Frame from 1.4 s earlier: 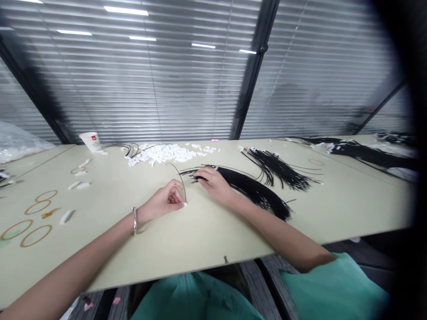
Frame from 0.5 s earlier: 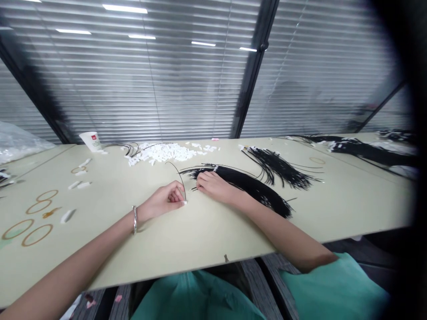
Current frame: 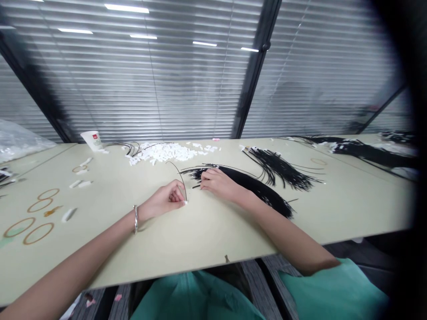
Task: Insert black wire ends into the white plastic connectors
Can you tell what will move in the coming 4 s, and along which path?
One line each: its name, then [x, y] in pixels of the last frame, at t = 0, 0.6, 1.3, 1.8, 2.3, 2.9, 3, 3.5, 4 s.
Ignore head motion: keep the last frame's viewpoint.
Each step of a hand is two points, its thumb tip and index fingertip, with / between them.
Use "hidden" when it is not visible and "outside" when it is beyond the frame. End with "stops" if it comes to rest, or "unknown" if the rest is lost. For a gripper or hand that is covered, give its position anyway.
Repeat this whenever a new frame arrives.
thin black wire: hidden hidden [243, 180] [267, 154] [315, 168] [216, 182] [216, 181] [216, 182] [225, 186]
right hand: [203, 186]/[204, 188] [205, 187]/[207, 189] [230, 155]/[225, 155] [273, 135]/[293, 111] [283, 123]/[273, 116] [190, 194]/[187, 194] stops

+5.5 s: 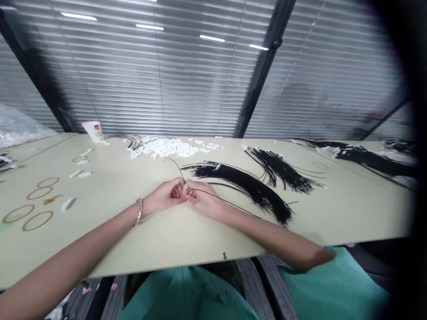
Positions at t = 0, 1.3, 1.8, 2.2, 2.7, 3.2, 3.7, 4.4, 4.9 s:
thin black wire: [230, 204] [199, 228] [211, 218] [212, 217] [213, 219] stops
thin black wire: hidden hidden hidden [234, 191] [221, 161] [217, 155] [216, 161] [225, 184] [195, 166]
right hand: [191, 197]/[187, 196] [212, 171]/[207, 175] [204, 180]/[202, 183] [237, 143]/[234, 138] [201, 171]/[197, 176] [194, 187]/[193, 193] [192, 189]/[193, 193] [191, 189]/[194, 190] [191, 190]/[199, 192]

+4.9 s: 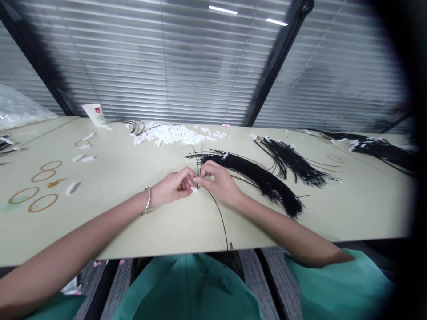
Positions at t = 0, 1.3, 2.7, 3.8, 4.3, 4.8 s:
thin black wire: [202, 153] [190, 156] [185, 151] stops
thin black wire: hidden hidden hidden [226, 147] [245, 185] [229, 211]
right hand: [196, 178]/[205, 180] [194, 182]/[200, 184] [207, 174]/[210, 174] [211, 163]/[206, 167] [199, 174]/[197, 175] [198, 178]/[195, 179]

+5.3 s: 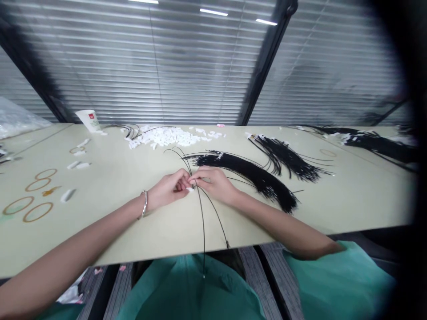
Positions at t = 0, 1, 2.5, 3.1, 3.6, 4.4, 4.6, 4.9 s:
thin black wire: [203, 218] [214, 212] stops
thin black wire: hidden hidden [213, 198] [181, 226] [170, 146] [193, 147] stops
right hand: [193, 179]/[191, 181] [205, 176]/[205, 178] [197, 174]/[190, 175] stops

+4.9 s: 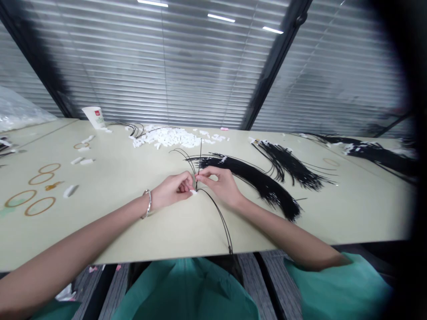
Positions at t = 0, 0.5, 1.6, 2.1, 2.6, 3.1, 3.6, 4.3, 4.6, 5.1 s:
thin black wire: [221, 213] [221, 213] [219, 214] [215, 218] [209, 221] [215, 219] stops
thin black wire: [220, 215] [220, 215] [219, 216] [215, 218] [206, 223] [212, 221] stops
thin black wire: [201, 151] [195, 149] [180, 132] [181, 147] [203, 168] [213, 161] [205, 160] [204, 161] [204, 161] hidden
right hand: [199, 177]/[197, 177] [198, 177]/[197, 177] [196, 181]/[199, 183] [194, 186]/[197, 184] [195, 183]/[199, 181] [220, 162]/[213, 161] [214, 174]/[212, 175] [214, 174]/[212, 175] [213, 176]/[214, 177] [266, 130]/[265, 127]

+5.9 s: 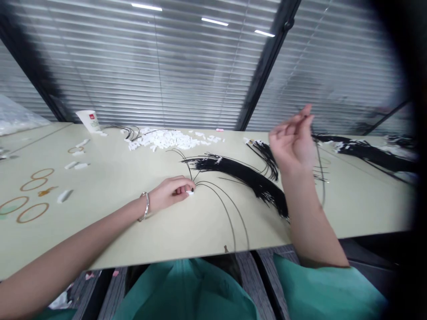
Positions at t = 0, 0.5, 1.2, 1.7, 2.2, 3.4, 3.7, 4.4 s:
thin black wire: [235, 207] [216, 218] [219, 216] [219, 216] [219, 218] [218, 215] [215, 215] [212, 219]
thin black wire: [224, 209] [214, 218] [215, 217] [215, 220] [217, 220] [215, 217] [212, 217] [207, 221]
thin black wire: [321, 167] [212, 163] [220, 203] [213, 214] [217, 216] [233, 210] [229, 208] [218, 213]
left hand: [188, 194]/[194, 190] [188, 194]/[189, 191] [188, 195]/[190, 191] [188, 195]/[192, 190] [189, 195]/[191, 191] [189, 195]/[190, 188] [188, 195]/[190, 177] [188, 195]/[190, 177]
right hand: [305, 117]/[301, 109] [191, 181]/[191, 189] [196, 179]/[195, 187] [195, 179]/[195, 187] [195, 180]/[195, 188] [192, 182]/[191, 187] [193, 183]/[190, 186] [191, 186]/[191, 192]

